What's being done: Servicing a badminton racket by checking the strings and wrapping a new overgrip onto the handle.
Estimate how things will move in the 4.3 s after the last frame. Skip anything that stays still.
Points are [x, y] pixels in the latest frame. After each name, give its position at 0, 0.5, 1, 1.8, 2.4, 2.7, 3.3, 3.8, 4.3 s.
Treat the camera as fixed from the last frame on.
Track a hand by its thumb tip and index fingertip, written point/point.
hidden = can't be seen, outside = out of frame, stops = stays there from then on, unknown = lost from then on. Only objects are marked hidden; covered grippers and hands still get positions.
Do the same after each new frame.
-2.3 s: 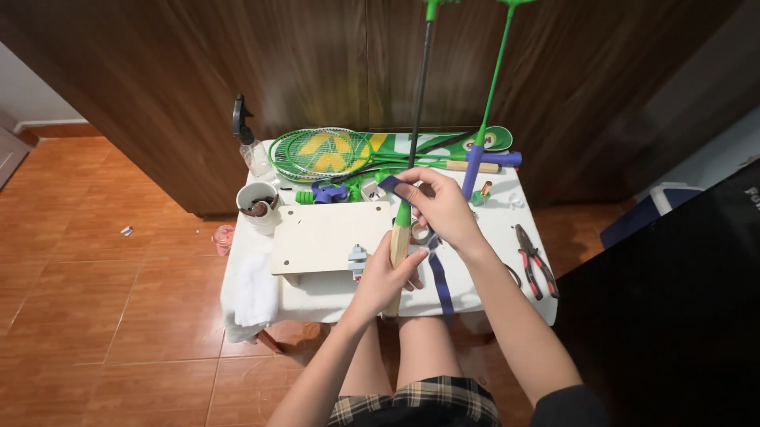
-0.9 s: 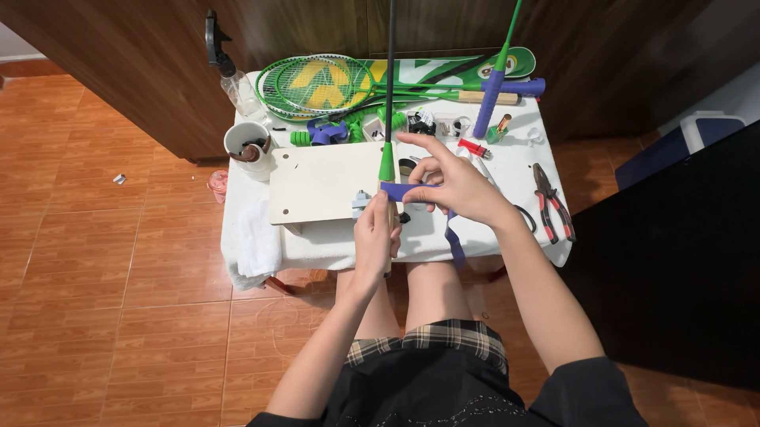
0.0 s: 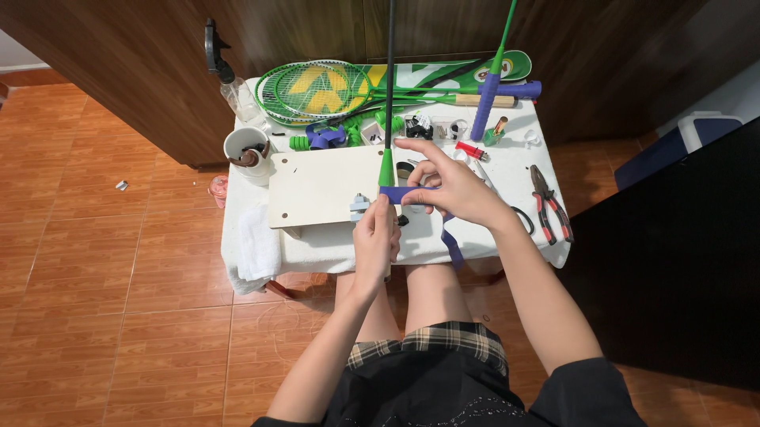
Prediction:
badminton racket with black shaft: [387, 167] [405, 184] [419, 200] [411, 197] [404, 195] [394, 194] [400, 199] [400, 213] [398, 205]
purple overgrip strip: [404, 195] [403, 212] [412, 228] [398, 222] [398, 223] [400, 224] [403, 228] [398, 240] [400, 234]
left hand: [381, 199]/[393, 225] [388, 210]/[406, 244] [396, 221]/[417, 254] [406, 239]/[389, 221] [409, 242]/[393, 213] [402, 241]/[391, 216] [404, 247]/[401, 219] [395, 258]/[413, 236] [381, 243]/[409, 236]
right hand: [403, 204]/[398, 143] [416, 208]/[399, 197] [411, 223]/[393, 209] [403, 226]/[397, 205] [400, 225]/[407, 211] [400, 226]/[406, 210] [411, 225]/[416, 227] [406, 237]/[391, 208] [404, 235]/[402, 223]

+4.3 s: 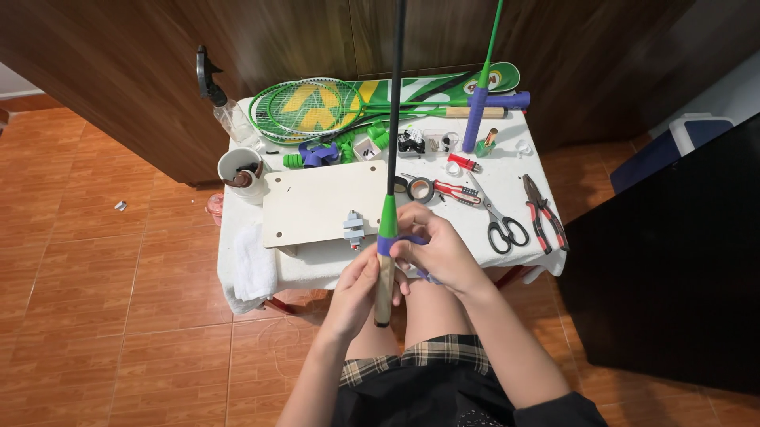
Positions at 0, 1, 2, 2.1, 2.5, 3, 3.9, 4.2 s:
badminton racket with black shaft: [388, 217] [383, 213] [380, 209] [377, 206] [378, 210] [389, 216] [382, 208] [376, 202]
left hand: [372, 256]/[400, 247] [370, 236]/[396, 265] [362, 231]/[390, 258] [359, 230]/[388, 255] [360, 230]/[388, 265] [367, 228]/[394, 270] [371, 243]/[382, 281] [362, 237]/[379, 273]
right hand: [395, 247]/[393, 235] [392, 245]/[393, 232] [388, 243]/[393, 231] [392, 241]/[402, 239] [394, 237]/[406, 244] [401, 240]/[378, 229] [389, 246]/[383, 231] [398, 238]/[415, 244]

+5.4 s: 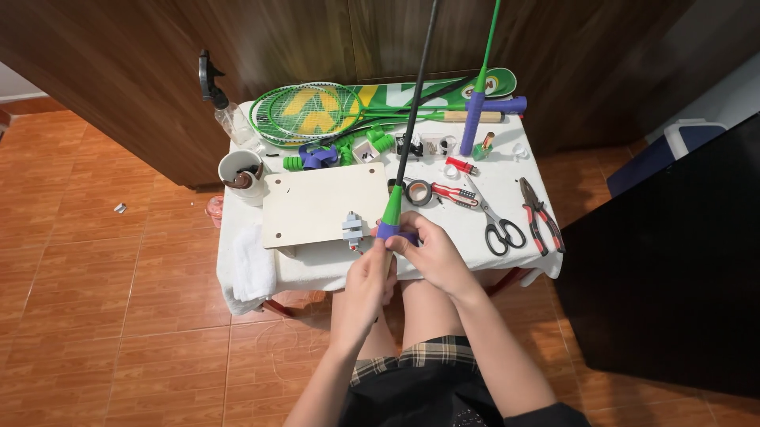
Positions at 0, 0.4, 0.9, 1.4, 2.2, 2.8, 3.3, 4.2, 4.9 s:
badminton racket with black shaft: [393, 205] [375, 202] [379, 207] [386, 212] [366, 202] [381, 213] [400, 219] [380, 200] [390, 211]
purple overgrip strip: [391, 234] [381, 238] [379, 242] [384, 246] [374, 240] [381, 247] [394, 256] [384, 238] [385, 246]
left hand: [376, 241]/[392, 273] [360, 237]/[380, 275] [360, 239]/[383, 284] [357, 238]/[398, 253] [354, 240]/[378, 273] [360, 247]/[387, 287] [374, 247]/[391, 304] [366, 238]/[380, 266] [357, 246]/[396, 273]
right hand: [388, 241]/[385, 226] [394, 241]/[397, 243] [391, 238]/[386, 242] [394, 251]/[372, 235] [389, 245]/[404, 249] [395, 247]/[402, 247] [402, 258]/[367, 239] [393, 243]/[409, 251] [398, 249]/[394, 246]

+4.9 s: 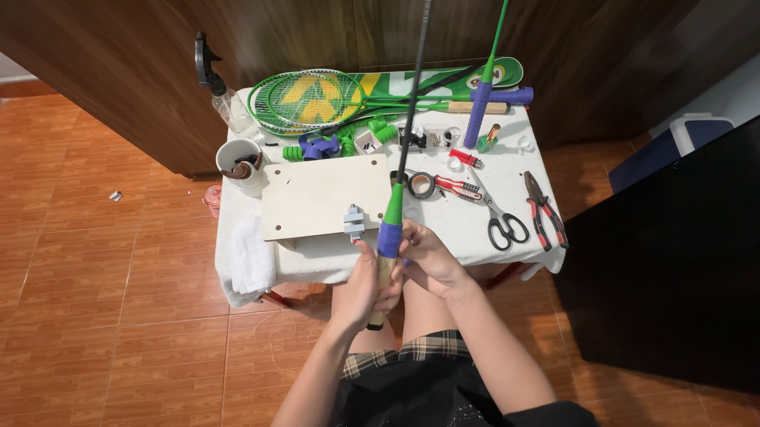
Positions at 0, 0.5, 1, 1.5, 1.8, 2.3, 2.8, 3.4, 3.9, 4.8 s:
badminton racket with black shaft: [394, 204] [401, 200] [377, 190] [384, 199] [388, 195] [396, 200] [387, 194] [378, 198] [383, 206] [391, 183]
left hand: [360, 239]/[399, 267] [374, 237]/[400, 250] [361, 229]/[382, 261] [367, 233]/[387, 261] [360, 228]/[391, 275] [374, 235]/[403, 262] [368, 232]/[390, 265] [356, 229]/[383, 275] [358, 233]/[378, 294] [380, 240]/[400, 257]
right hand: [402, 243]/[397, 239] [392, 249]/[386, 232] [400, 238]/[397, 238] [400, 233]/[407, 242] [392, 236]/[387, 223] [398, 241]/[390, 227] [400, 248]/[406, 247] [396, 244]/[400, 246] [390, 259]/[371, 234] [395, 241]/[412, 245]

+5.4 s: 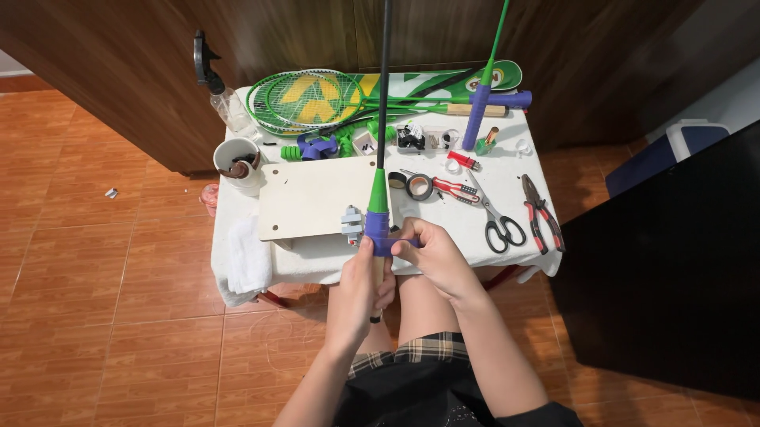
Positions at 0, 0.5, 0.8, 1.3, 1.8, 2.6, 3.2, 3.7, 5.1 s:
badminton racket with black shaft: [379, 191] [383, 193] [393, 202] [392, 188] [376, 189] [403, 202] [388, 192] [382, 182] [391, 183]
purple overgrip strip: [379, 235] [381, 236] [389, 245] [389, 226] [378, 232] [398, 246] [389, 233] [385, 232] [391, 225]
left hand: [363, 239]/[388, 272] [364, 238]/[389, 278] [366, 243]/[404, 267] [371, 238]/[392, 261] [361, 234]/[381, 269] [369, 246]/[393, 298] [371, 248]/[394, 277] [363, 237]/[393, 276] [380, 240]/[399, 268]
right hand: [392, 246]/[405, 249] [393, 244]/[401, 247] [396, 257]/[372, 241] [385, 246]/[387, 226] [390, 242]/[401, 247] [407, 262]/[377, 240] [384, 259]/[387, 231] [405, 243]/[410, 248] [397, 244]/[397, 230]

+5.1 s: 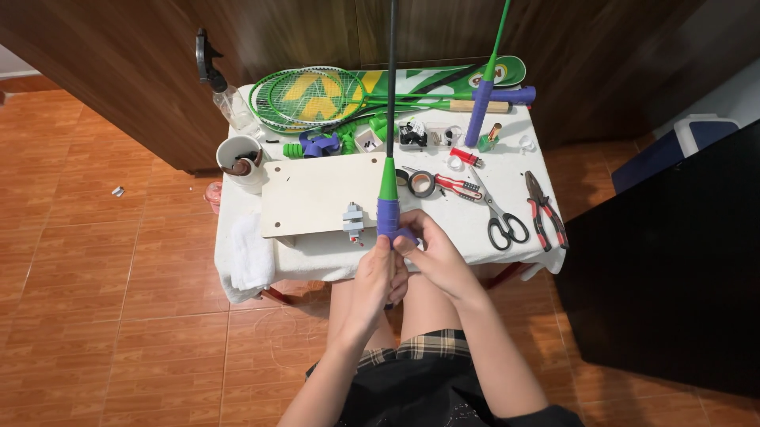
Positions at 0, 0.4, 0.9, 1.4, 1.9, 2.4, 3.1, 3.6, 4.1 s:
badminton racket with black shaft: [388, 179] [378, 176] [392, 186] [392, 194] [353, 205] [342, 206] [346, 204] [358, 210] [397, 157]
purple overgrip strip: [388, 222] [383, 226] [391, 235] [391, 241] [379, 240] [372, 244] [376, 254] [369, 256] [392, 203]
left hand: [378, 237]/[397, 264] [366, 234]/[394, 264] [366, 240]/[394, 283] [389, 267]/[410, 279] [319, 183]/[354, 180] [307, 165]/[337, 193] [313, 166]/[338, 197] [320, 168]/[368, 170] [377, 222]/[391, 213]
right hand: [395, 241]/[395, 227] [412, 238]/[423, 247] [407, 243]/[407, 241] [400, 260]/[378, 250] [374, 258]/[393, 241] [394, 250]/[415, 255] [398, 253]/[396, 257] [381, 272]/[370, 252] [392, 225]/[397, 206]

